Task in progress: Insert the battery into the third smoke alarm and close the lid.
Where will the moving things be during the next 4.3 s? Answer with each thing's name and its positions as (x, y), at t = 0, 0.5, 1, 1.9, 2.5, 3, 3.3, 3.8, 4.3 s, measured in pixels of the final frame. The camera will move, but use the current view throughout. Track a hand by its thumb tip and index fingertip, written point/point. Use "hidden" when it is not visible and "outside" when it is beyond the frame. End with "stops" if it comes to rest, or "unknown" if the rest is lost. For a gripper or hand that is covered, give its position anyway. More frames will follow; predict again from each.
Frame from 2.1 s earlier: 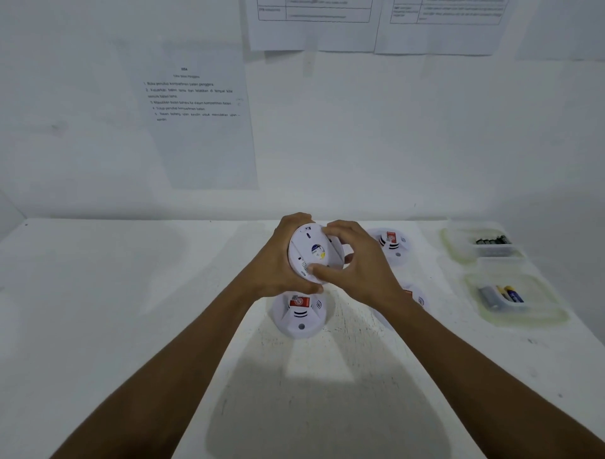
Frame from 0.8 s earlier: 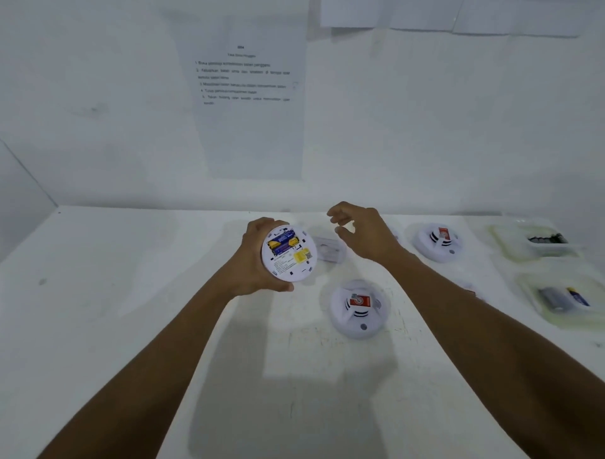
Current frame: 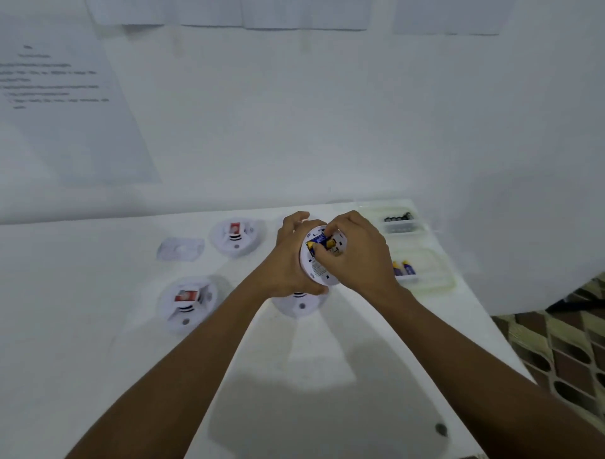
white round smoke alarm: (324, 255) (371, 256) (375, 256) (378, 250) (380, 248) (387, 247) (387, 245) (392, 246) (387, 241)
blue and yellow battery: (319, 241) (370, 240) (374, 241) (401, 223) (415, 267) stops
blue and yellow battery: (326, 246) (375, 247) (384, 246) (379, 242) (382, 241) (389, 239) (390, 237) (388, 238) (415, 223)
left hand: (336, 291)/(334, 229) (380, 292)/(378, 228) (381, 291)/(387, 230) (387, 287)/(383, 226) (390, 285)/(378, 221) (397, 284)/(391, 218) (401, 278)/(393, 214) (408, 269)/(395, 209) (400, 273)/(382, 216)
right hand: (318, 247)/(326, 236) (356, 247)/(381, 227) (361, 246)/(382, 224) (396, 224)/(396, 217) (416, 254)/(415, 255) (398, 234)/(396, 234) (398, 232)/(392, 232) (396, 230)/(393, 228) (412, 217)/(416, 211)

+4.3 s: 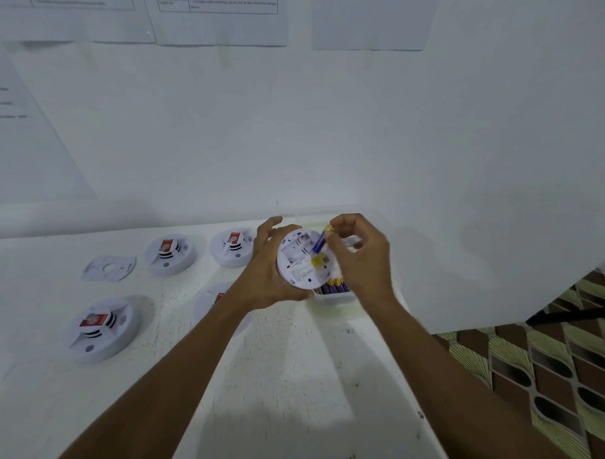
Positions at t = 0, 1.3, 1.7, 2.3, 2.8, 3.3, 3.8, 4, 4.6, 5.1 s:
white round smoke alarm: (305, 258) (288, 231) (287, 231) (298, 235) (298, 237) (293, 235) (293, 228) (291, 227) (300, 234) (298, 245)
blue and yellow battery: (321, 240) (354, 282) (354, 282) (354, 282) (354, 282) (354, 282) (354, 282) (354, 282) (354, 282) hidden
black battery: hidden hidden (323, 229) (300, 222) (295, 232) (288, 228) (289, 222) (287, 221) (294, 231) (295, 237)
black battery: hidden hidden hidden hidden hidden (344, 227) (344, 227) (335, 219) (293, 206) (286, 226)
left hand: (317, 292)/(302, 232) (298, 265)/(285, 206) (296, 264)/(284, 207) (309, 268)/(300, 208) (312, 268)/(302, 209) (301, 272)/(294, 205) (301, 262)/(294, 205) (298, 260)/(290, 204) (309, 270)/(302, 210) (310, 280)/(299, 213)
right hand: (328, 233)/(331, 227) (327, 235)/(326, 229) (324, 233)/(324, 224) (303, 221)/(307, 212) (306, 227)/(308, 223) (346, 210)/(340, 203) (346, 232)/(342, 224) (336, 233)/(334, 227) (300, 219)/(300, 209) (278, 239)/(299, 202)

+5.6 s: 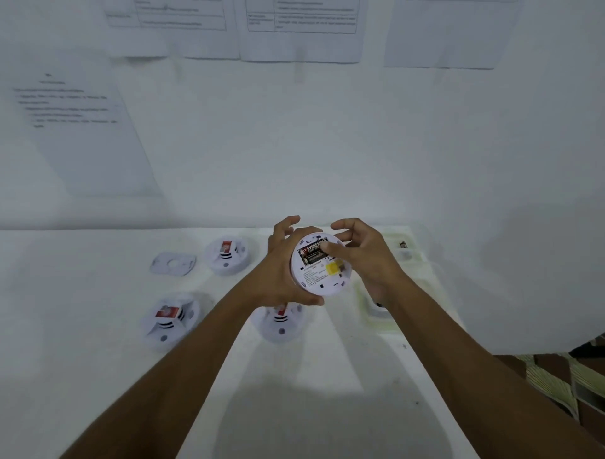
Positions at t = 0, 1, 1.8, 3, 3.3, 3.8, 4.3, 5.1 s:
white round smoke alarm: (320, 263) (94, 265) (110, 260) (143, 256) (144, 253) (148, 249) (146, 244) (134, 242)
white alarm lid plate: (173, 263) (174, 262) (170, 238) (162, 255) (158, 252) hidden hidden hidden
black battery: (316, 256) (93, 257) (108, 252) hidden hidden hidden hidden hidden
black battery: (313, 248) (33, 245) (51, 240) hidden hidden hidden hidden hidden
left hand: (329, 303)/(325, 231) (94, 302)/(100, 239) (108, 296)/(116, 235) (151, 278)/(158, 235) (152, 279)/(155, 230) (150, 251)/(151, 224) (136, 246)/(136, 220) (121, 245)/(126, 223)
right hand: (321, 244)/(330, 229) (168, 266)/(171, 253) (170, 229)/(186, 199) (141, 255)/(166, 235) (148, 249)/(164, 237) (157, 233)/(173, 215) (149, 256)/(160, 230) (134, 257)/(146, 225)

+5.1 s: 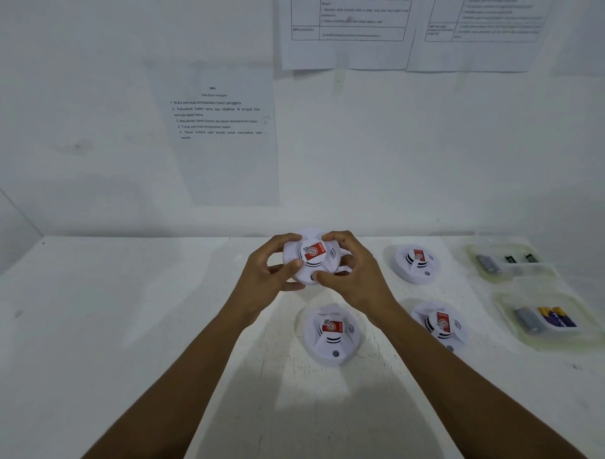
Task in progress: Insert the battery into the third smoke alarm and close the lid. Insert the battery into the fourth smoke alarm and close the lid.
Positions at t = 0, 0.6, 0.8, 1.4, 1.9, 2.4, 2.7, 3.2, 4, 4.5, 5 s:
white round smoke alarm: (312, 256) (307, 256) (304, 255) (287, 259) (277, 256) (278, 255) (280, 252) (281, 252) (282, 252) (281, 265) (282, 263)
left hand: (303, 260)/(301, 237) (300, 258)/(298, 237) (297, 258)/(296, 237) (283, 261)/(284, 241) (274, 258)/(276, 239) (276, 258)/(276, 238) (277, 256)/(277, 237) (280, 257)/(280, 238) (283, 260)/(279, 237) (284, 270)/(281, 253) (288, 265)/(283, 243)
right hand: (312, 271)/(322, 240) (309, 270)/(321, 239) (309, 268)/(318, 238) (306, 263)/(305, 243) (297, 260)/(297, 240) (297, 259)/(299, 240) (297, 258)/(300, 239) (299, 258)/(302, 239) (297, 263)/(301, 240) (295, 275)/(295, 255) (307, 260)/(305, 245)

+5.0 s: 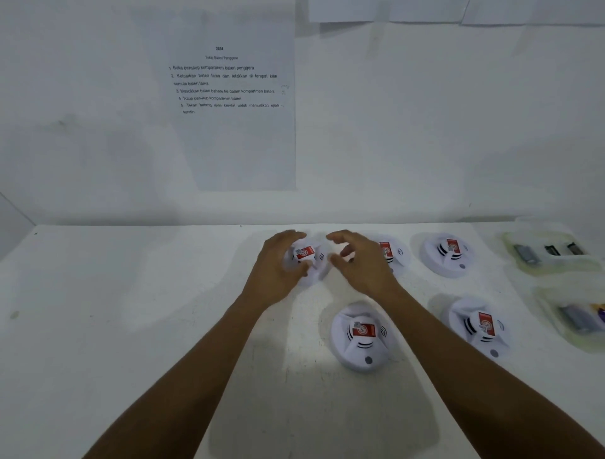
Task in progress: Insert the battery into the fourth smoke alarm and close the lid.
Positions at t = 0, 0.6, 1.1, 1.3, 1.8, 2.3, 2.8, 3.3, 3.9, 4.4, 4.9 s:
white round smoke alarm: (388, 255) (392, 255) (431, 246) (438, 250) (441, 268) (440, 269) (443, 266) (438, 266) (376, 256) (380, 261) (504, 283)
white alarm lid plate: hidden hidden (413, 245) (419, 246) (422, 261) (419, 261) (423, 259) (422, 259) (406, 256) (396, 265) (396, 265)
blue and yellow battery: hidden hidden hidden hidden hidden hidden hidden hidden (358, 240) (363, 243) (476, 260)
blue and yellow battery: hidden hidden hidden hidden hidden hidden hidden hidden (359, 247) (366, 251) (487, 268)
left hand: (309, 259)/(302, 234) (383, 276)/(376, 243) (417, 261)/(389, 221) (432, 288)/(398, 219) (439, 302)/(420, 234) (448, 297)/(418, 238) (441, 294)/(418, 237) (433, 300)/(410, 225) (377, 294)/(356, 228) (380, 299)/(364, 230) (495, 327)/(486, 246)
right hand: (330, 254)/(328, 236) (409, 259)/(400, 243) (436, 249)/(446, 207) (450, 252)/(446, 220) (439, 267)/(437, 238) (418, 276)/(424, 235) (420, 275)/(426, 234) (422, 280)/(421, 233) (416, 246)/(404, 227) (410, 240)/(403, 234) (464, 266)/(477, 255)

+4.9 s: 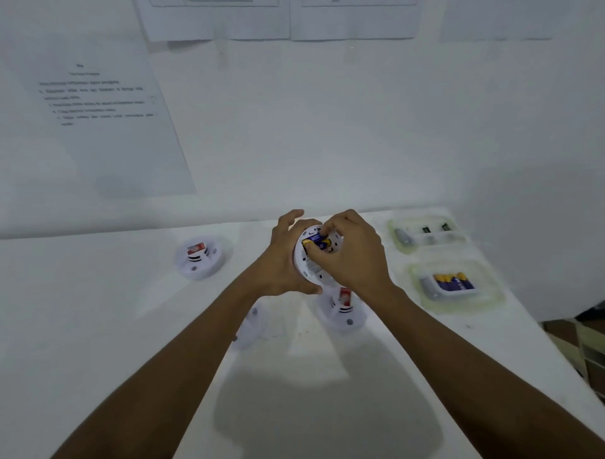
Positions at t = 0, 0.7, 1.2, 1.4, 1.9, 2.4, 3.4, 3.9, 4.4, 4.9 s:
white round smoke alarm: (319, 254) (408, 265) (429, 263) (426, 260) (434, 261) (440, 259) (453, 252) (424, 248) (411, 231) (401, 222)
blue and yellow battery: (315, 239) (398, 249) (413, 256) (441, 245) (466, 279) (473, 279) (486, 279) stops
blue and yellow battery: (323, 245) (406, 256) (413, 253) (416, 252) (423, 253) (428, 252) (436, 241) (473, 273) (479, 280) (479, 280)
left hand: (328, 295)/(326, 226) (420, 304)/(420, 240) (449, 303)/(434, 242) (442, 299)/(423, 234) (448, 301)/(430, 234) (453, 296)/(440, 233) (465, 278)/(456, 213) (436, 288)/(418, 221) (423, 268)/(404, 205) (413, 255)/(395, 199)
right hand: (309, 246)/(322, 235) (395, 258)/(416, 238) (418, 257)/(411, 248) (448, 234)/(444, 226) (460, 259)/(465, 265) (456, 252)/(450, 249) (449, 232)/(459, 231) (472, 258)/(474, 259) (453, 218)/(453, 218) (424, 228)/(422, 225)

